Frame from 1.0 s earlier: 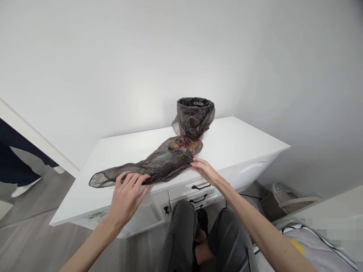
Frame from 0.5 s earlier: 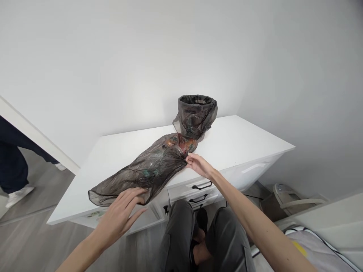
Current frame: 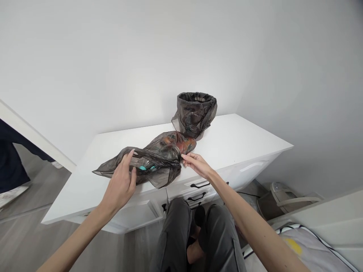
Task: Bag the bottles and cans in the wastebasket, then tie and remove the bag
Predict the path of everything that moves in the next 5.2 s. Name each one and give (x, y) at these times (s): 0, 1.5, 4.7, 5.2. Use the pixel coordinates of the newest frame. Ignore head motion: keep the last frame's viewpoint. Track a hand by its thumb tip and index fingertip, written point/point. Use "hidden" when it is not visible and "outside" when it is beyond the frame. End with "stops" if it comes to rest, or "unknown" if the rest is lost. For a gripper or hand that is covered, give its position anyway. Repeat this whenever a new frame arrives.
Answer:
translucent black trash bag: (152, 160) (137, 164) (135, 173) (131, 176)
clear bottle with teal cap: hidden hidden (128, 174) (99, 165)
left hand: (136, 171)/(133, 153) (103, 172)/(105, 154) (121, 184)/(116, 172) unknown
right hand: (183, 156)/(186, 161) (181, 155)/(182, 160) (165, 169)/(164, 150) (165, 169)/(164, 151)

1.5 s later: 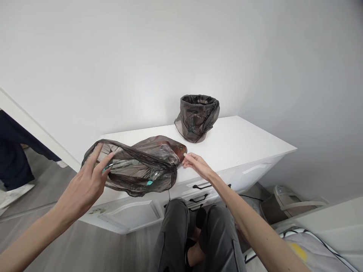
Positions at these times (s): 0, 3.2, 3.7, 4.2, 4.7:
translucent black trash bag: (142, 163) (139, 173) stops
clear bottle with teal cap: hidden (132, 173) (106, 164) (77, 154) (76, 152)
left hand: (109, 170)/(112, 153) (126, 182)/(121, 171) unknown
right hand: (184, 156)/(185, 161) (168, 169)/(167, 151) stops

